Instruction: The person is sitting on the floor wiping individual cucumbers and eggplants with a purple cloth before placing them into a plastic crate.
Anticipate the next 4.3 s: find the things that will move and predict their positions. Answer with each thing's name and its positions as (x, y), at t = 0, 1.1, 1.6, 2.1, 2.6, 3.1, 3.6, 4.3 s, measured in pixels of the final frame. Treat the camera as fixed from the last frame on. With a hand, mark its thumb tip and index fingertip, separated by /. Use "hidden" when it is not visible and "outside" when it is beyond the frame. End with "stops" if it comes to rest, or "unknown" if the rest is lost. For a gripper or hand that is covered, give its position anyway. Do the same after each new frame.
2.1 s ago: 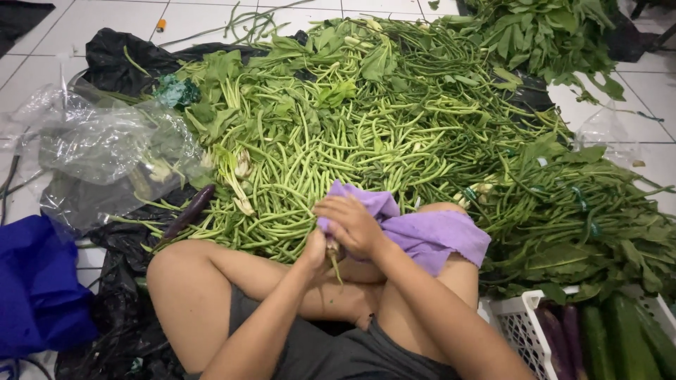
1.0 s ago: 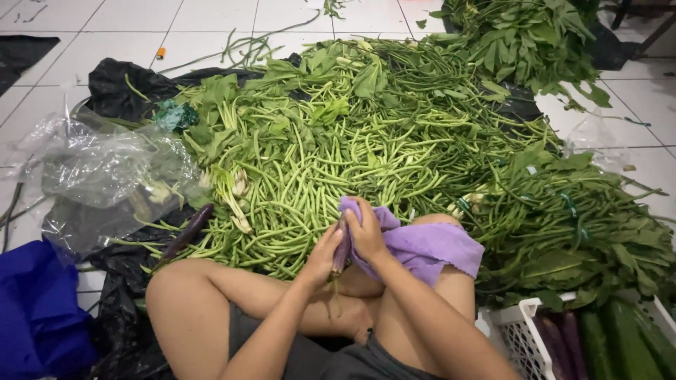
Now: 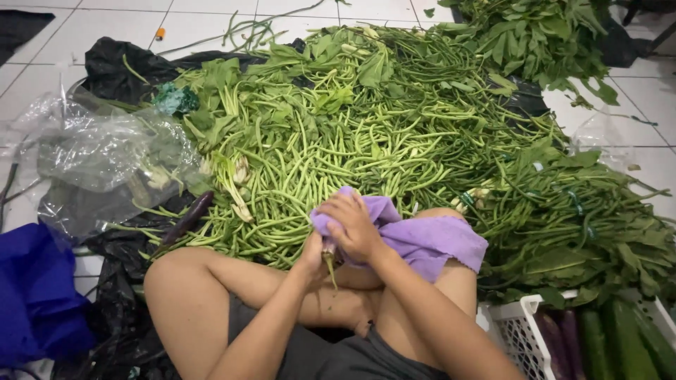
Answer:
purple eggplant: (330, 245) (345, 237) (342, 243) (348, 238) (348, 243) (351, 242) (346, 235) (309, 218)
purple cloth: (410, 232) (416, 234) (416, 235) (414, 231) (412, 233) (413, 235) (413, 234) (391, 236)
left hand: (331, 219)/(339, 231) (355, 235)/(352, 222) (342, 226)/(342, 213) (346, 230)/(354, 218) (356, 235)/(351, 235) (355, 232)/(354, 238) (347, 225)/(350, 226) (304, 210)/(316, 216)
right hand: (327, 224)/(314, 210) (338, 214)/(352, 194) (342, 211)/(340, 200) (360, 193)/(355, 194) (344, 205)/(348, 199) (359, 191)/(359, 207) (355, 193)/(354, 207) (317, 249)/(318, 217)

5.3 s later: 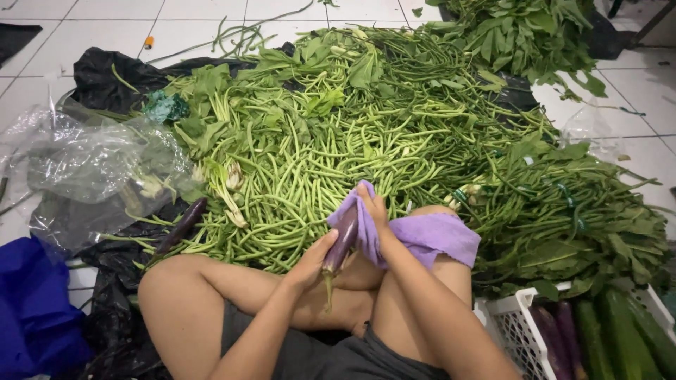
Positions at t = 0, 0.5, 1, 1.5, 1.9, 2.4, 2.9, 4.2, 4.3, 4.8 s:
purple eggplant: (341, 239) (342, 231) (335, 234) (351, 224) (321, 228) (334, 236) (339, 234) stops
left hand: (335, 234)/(345, 238) (349, 243)/(341, 231) (333, 226)/(342, 238) (360, 254)/(356, 239) (331, 222)/(330, 214) (339, 233)/(339, 218) (338, 234)/(344, 225) (341, 231)/(339, 215) (346, 235)/(344, 216) (349, 239)/(346, 219)
right hand: (355, 184)/(348, 209) (355, 190)/(358, 209) (326, 212)/(345, 184) (356, 185)/(356, 196) (327, 216)/(326, 192) (333, 209)/(330, 190) (346, 193)/(344, 203) (338, 211)/(341, 185) (343, 205)/(340, 194) (349, 190)/(343, 191)

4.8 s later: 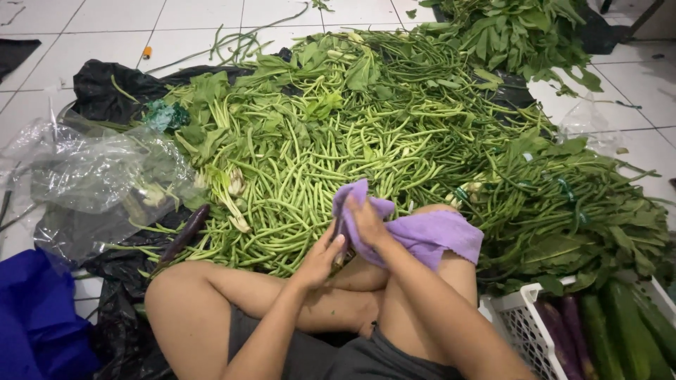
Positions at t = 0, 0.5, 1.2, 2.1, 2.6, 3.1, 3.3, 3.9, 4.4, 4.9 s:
purple eggplant: (339, 234) (327, 239) (353, 238) (351, 236) (350, 235) (317, 247) (320, 253) (328, 244) (337, 235) (345, 244)
purple cloth: (408, 229) (397, 226) (406, 230) (389, 232) (408, 232) (389, 233) (388, 234) (384, 235) (408, 232) (412, 235)
left hand: (349, 238)/(345, 219) (327, 220)/(327, 210) (354, 243)/(358, 234) (322, 221)/(334, 227) (340, 232)/(347, 254) (313, 225)/(327, 227) (317, 228)/(329, 229) (313, 219)/(325, 225) (330, 221)/(335, 248) (343, 245)/(339, 240)
right hand: (347, 190)/(342, 191) (329, 221)/(327, 191) (360, 188)/(356, 194) (317, 243)/(306, 217) (365, 187)/(359, 209) (323, 233)/(312, 214) (320, 237)/(314, 210) (320, 238)/(311, 213) (353, 191)/(334, 194) (347, 180)/(353, 184)

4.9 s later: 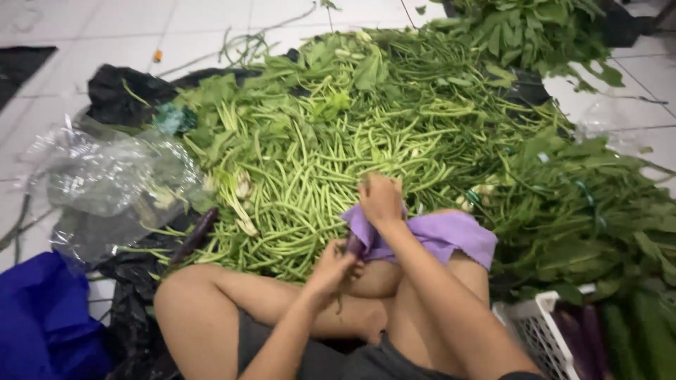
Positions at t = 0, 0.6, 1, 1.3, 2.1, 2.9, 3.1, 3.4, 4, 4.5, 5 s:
purple eggplant: (354, 245) hidden hidden hidden hidden (349, 240) (348, 245) (328, 248) (322, 227) (339, 247) (311, 241)
purple cloth: (423, 234) (410, 241) (415, 240) (351, 217) (353, 234) (352, 233) (350, 225) (352, 227) (353, 232) (353, 223) (337, 219)
single green bean: hidden hidden hidden hidden (361, 277) (353, 300) (351, 301) (353, 307) (355, 299) (354, 301) (348, 299)
left hand: (352, 245)/(348, 240) (365, 258)/(359, 245) (340, 261)/(337, 246) (285, 237)/(297, 214) (314, 230)/(309, 217) (344, 220)/(342, 221) (340, 220)/(336, 218) (318, 221)/(327, 219) (310, 223)/(319, 224) (331, 228)/(331, 224) (302, 219)/(310, 230)
right hand: (355, 180)/(361, 184) (503, 87)/(492, 81) (325, 209)/(323, 190) (267, 165)/(256, 146) (270, 188)/(261, 179) (336, 197)/(343, 190) (349, 189)/(348, 190) (337, 218)/(337, 195) (362, 205)/(357, 199) (341, 208)/(336, 192) (338, 257)/(349, 259)

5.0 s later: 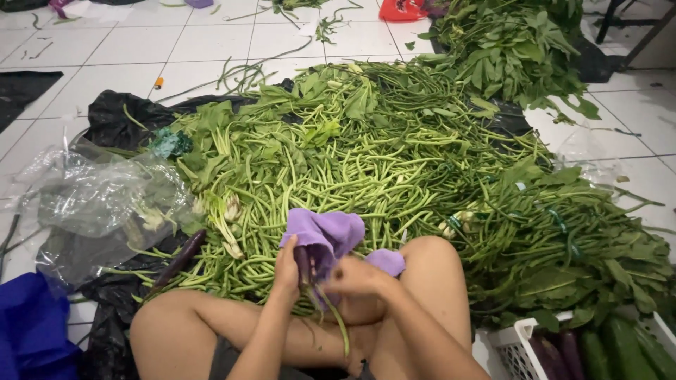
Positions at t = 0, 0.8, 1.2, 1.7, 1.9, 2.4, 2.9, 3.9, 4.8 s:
purple eggplant: (303, 262) (304, 267) (308, 267) (337, 280) (336, 275) (339, 251) (342, 245) (329, 258) (311, 268)
purple cloth: (330, 241) (324, 250) (323, 241) (339, 245) (340, 241) (348, 245) (345, 231) (352, 233) (332, 240)
single green bean: (338, 321) (333, 294) hidden hidden hidden hidden hidden hidden hidden
left hand: (296, 239)/(304, 251) (291, 248)/(302, 249) (295, 245)/(300, 240) (343, 260)/(338, 263) (343, 262)/(335, 252) (347, 256)/(335, 235) (341, 247)/(337, 226) (308, 242)/(326, 234) (286, 234)/(315, 233)
right hand: (329, 278)/(339, 280) (360, 274)/(357, 267) (326, 284)/(327, 279) (341, 226)/(343, 221) (341, 225)/(346, 213) (355, 213)/(352, 212) (341, 223)/(348, 212) (329, 234)/(327, 212) (311, 265)/(305, 257)

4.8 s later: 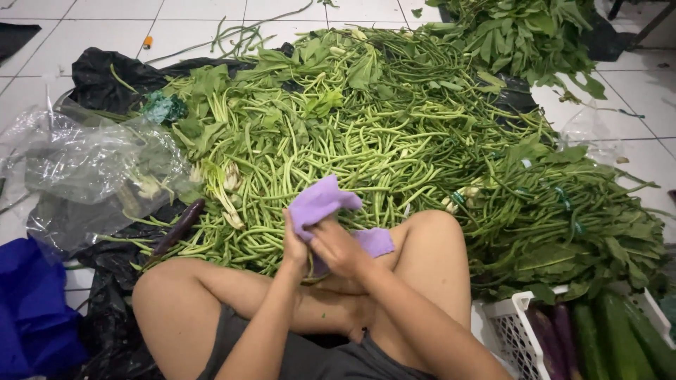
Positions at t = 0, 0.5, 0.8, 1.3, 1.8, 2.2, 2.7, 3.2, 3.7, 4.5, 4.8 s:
purple eggplant: (308, 241) (327, 231) (305, 219) (315, 236) (325, 239) (338, 236) (337, 239) (338, 232) (343, 232) (338, 233) (333, 230)
purple cloth: (332, 213) (350, 207) (330, 218) (341, 213) (336, 210) (341, 215) (332, 209) (327, 208) (331, 209) (328, 208) (338, 207)
left hand: (284, 207)/(313, 207) (308, 216)/(332, 230) (275, 211)/(302, 204) (295, 209)/(321, 210) (309, 225)/(328, 225) (324, 230)/(339, 223) (334, 233)/(330, 237) (325, 224)/(337, 239) (331, 225)/(339, 238) (324, 226)/(339, 241) (337, 221)/(332, 218)
right hand: (310, 237)/(304, 229) (338, 208)/(327, 197) (307, 248)/(302, 238) (329, 230)/(318, 217) (320, 220)/(322, 195) (346, 192)/(340, 199) (334, 193)/(338, 192) (354, 190)/(340, 206) (357, 185)/(347, 203) (346, 187)/(341, 198) (339, 195)/(332, 200)

